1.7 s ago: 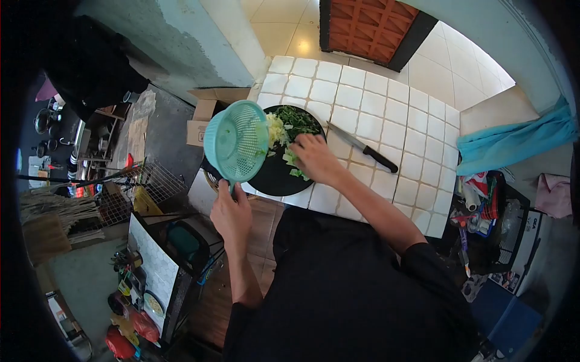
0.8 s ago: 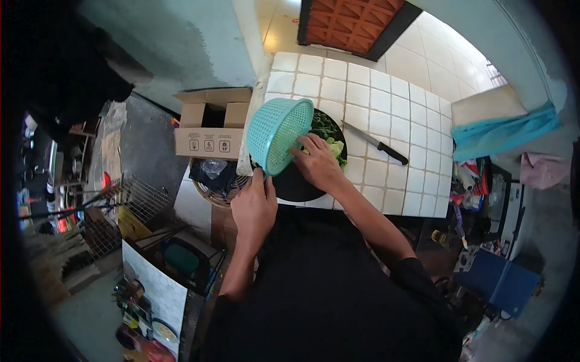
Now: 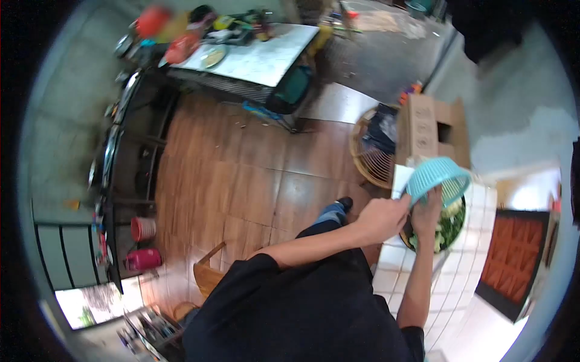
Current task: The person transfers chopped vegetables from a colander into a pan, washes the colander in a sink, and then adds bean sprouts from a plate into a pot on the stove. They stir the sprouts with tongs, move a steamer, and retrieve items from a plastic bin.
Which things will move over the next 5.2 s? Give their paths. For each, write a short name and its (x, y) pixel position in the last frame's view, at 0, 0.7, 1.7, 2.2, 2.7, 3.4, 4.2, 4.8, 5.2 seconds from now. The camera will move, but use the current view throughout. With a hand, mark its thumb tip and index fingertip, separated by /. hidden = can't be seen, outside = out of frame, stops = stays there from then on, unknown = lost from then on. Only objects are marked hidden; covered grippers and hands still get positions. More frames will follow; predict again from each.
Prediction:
teal plastic colander: (438, 181) (432, 167) (452, 125) (472, 125) (474, 128) (471, 125) (465, 118) (470, 128) (467, 167)
left hand: (405, 212)/(402, 204) (407, 193)/(406, 188) (424, 137)/(423, 139) (447, 129)/(447, 131) (449, 129)/(448, 131) (445, 126)/(444, 128) (438, 121)/(437, 123) (443, 133)/(442, 134) (438, 172)/(436, 174)
right hand: (417, 197)/(420, 184) (428, 245)/(443, 234) (431, 221)/(436, 216) (432, 244)/(442, 246) (435, 250)/(438, 250) (444, 231)/(446, 231) (433, 185)/(438, 184) (441, 231)/(444, 229) (446, 234)/(446, 241)

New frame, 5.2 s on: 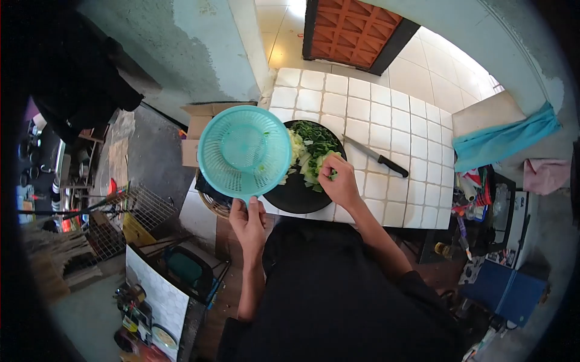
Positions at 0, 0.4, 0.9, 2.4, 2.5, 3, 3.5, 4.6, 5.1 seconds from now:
teal plastic colander: (245, 152) (207, 219) (230, 225) (231, 220) (200, 230) (144, 232) (110, 186) (69, 130) (65, 127)
left hand: (252, 197)/(254, 198) (247, 244)/(247, 242) (274, 247)/(276, 244) (277, 250)/(275, 248) (268, 276)/(268, 274) (206, 307)/(210, 304) (130, 253)/(134, 249) (64, 168)/(66, 167) (65, 163)/(67, 164)
right hand: (323, 170)/(330, 172) (336, 163)/(338, 159) (357, 158)/(357, 158) (274, 239)/(268, 240) (241, 253)/(234, 251) (169, 252)/(165, 247) (127, 208)/(126, 205) (72, 137)/(73, 135) (67, 133)/(68, 132)

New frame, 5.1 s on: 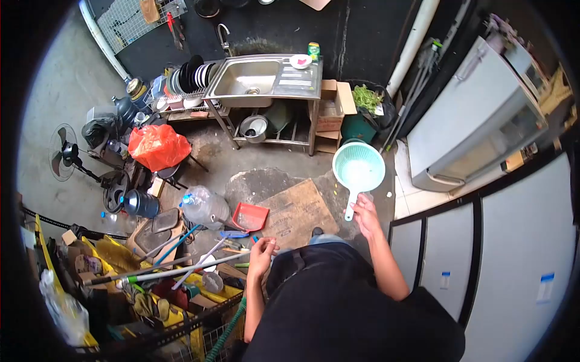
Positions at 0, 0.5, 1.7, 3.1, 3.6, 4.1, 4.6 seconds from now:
teal plastic colander: (358, 167) (304, 98) (297, 77) stops
steel wool scourer: hidden hidden (255, 74) (268, 99) (271, 102) (267, 88) (267, 88)
left hand: (274, 241)/(275, 241) (238, 154)/(240, 159) (239, 103)/(234, 105) (244, 83)/(243, 80) (248, 94)/(249, 92) (234, 89)/(237, 87) (225, 92)/(228, 90)
right hand: (351, 204)/(351, 196) (309, 113)/(308, 113) (257, 79)/(256, 79) (263, 100)/(265, 99) (265, 103)/(266, 100) (250, 100)/(252, 98) (250, 98)/(250, 98)

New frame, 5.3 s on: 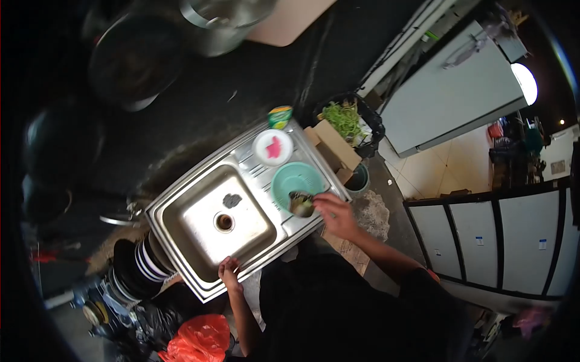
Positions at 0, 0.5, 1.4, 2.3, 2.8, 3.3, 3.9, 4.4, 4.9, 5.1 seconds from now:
teal plastic colander: (296, 186) (296, 186) (296, 186) (296, 186) (296, 186) (284, 196) (168, 225) (176, 222) (175, 218) (179, 222)
metal sink drain strainer: (302, 205) (367, 105) (369, 109) (218, 227) (218, 227) (218, 227) (218, 227) (218, 227) hidden hidden
left hand: (228, 261)/(228, 257) (246, 250)/(244, 246) (245, 267)/(247, 264) (210, 294)/(215, 291) (131, 215)/(140, 216) (155, 218)/(158, 219) (160, 235)/(162, 230) (161, 230)/(166, 222) (156, 233)/(165, 217) (151, 235)/(165, 218)
right hand: (318, 210)/(315, 205) (373, 111)/(369, 109) (376, 118)/(373, 117) (232, 235)/(231, 232) (317, 196)/(333, 194) (286, 210)/(277, 218) (183, 236)/(190, 228) (203, 243)/(197, 237) (208, 241)/(202, 235) (210, 238)/(209, 231)

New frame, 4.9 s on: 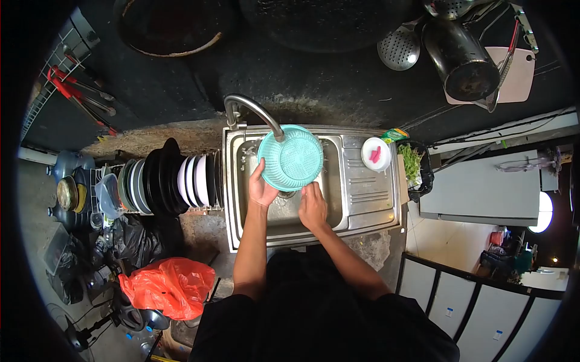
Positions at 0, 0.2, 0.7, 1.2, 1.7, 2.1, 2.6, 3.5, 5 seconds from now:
teal plastic colander: (290, 158) (290, 164) (291, 156) (299, 157) (286, 168) (270, 167) (266, 176) (289, 170) (283, 162)
curved metal faucet: (251, 106) (251, 106) (251, 106) (251, 106) (251, 106) (251, 106) (254, 121) (247, 114) (247, 114)
left hand: (259, 159)/(276, 151) (249, 157)/(275, 151) (293, 178)/(291, 170) (283, 192)/(289, 169) (281, 190)/(286, 171) (246, 172)/(260, 166) (240, 173)/(254, 168) (251, 166)/(271, 164) (273, 159)/(272, 156)
right hand: (305, 197)/(305, 189) (305, 195)/(309, 189) (295, 191)/(297, 180) (303, 189)/(309, 182) (296, 203)/(300, 197) (287, 200)/(296, 182) (272, 134)/(277, 145) (278, 199)/(274, 187) (289, 194)/(306, 176)

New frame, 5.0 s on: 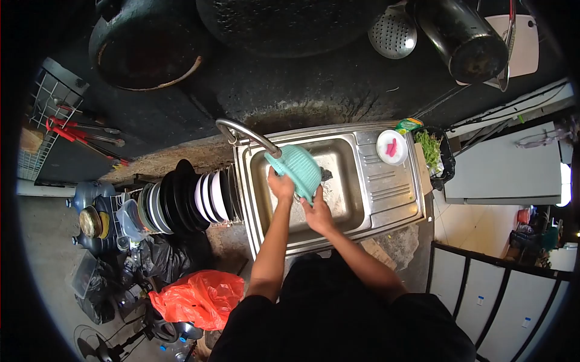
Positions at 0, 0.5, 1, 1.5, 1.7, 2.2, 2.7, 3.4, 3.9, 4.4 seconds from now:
teal plastic colander: (295, 170) (286, 178) (316, 188) (367, 150) (334, 182) (330, 188) (332, 169) (342, 171) (345, 176) (349, 168)
curved metal faucet: (246, 132) (246, 132) (246, 132) (244, 114) (231, 116) (250, 119) stops
left hand: (285, 167)/(284, 165) (262, 177)/(272, 170) (245, 145)/(252, 145) (238, 136)/(253, 139) (228, 131)/(246, 131) (269, 197)/(273, 203) (279, 204)/(276, 205) (294, 207)/(282, 200) (300, 220)/(281, 202) (300, 226)/(292, 220)
right hand: (305, 201)/(321, 181) (311, 200)/(324, 174) (330, 211)/(342, 189) (348, 184)/(351, 180) (340, 203)/(346, 205) (345, 200)/(350, 204) (343, 194)/(349, 196) (341, 199)/(344, 194) (342, 203)/(345, 200) (350, 205)/(350, 201)

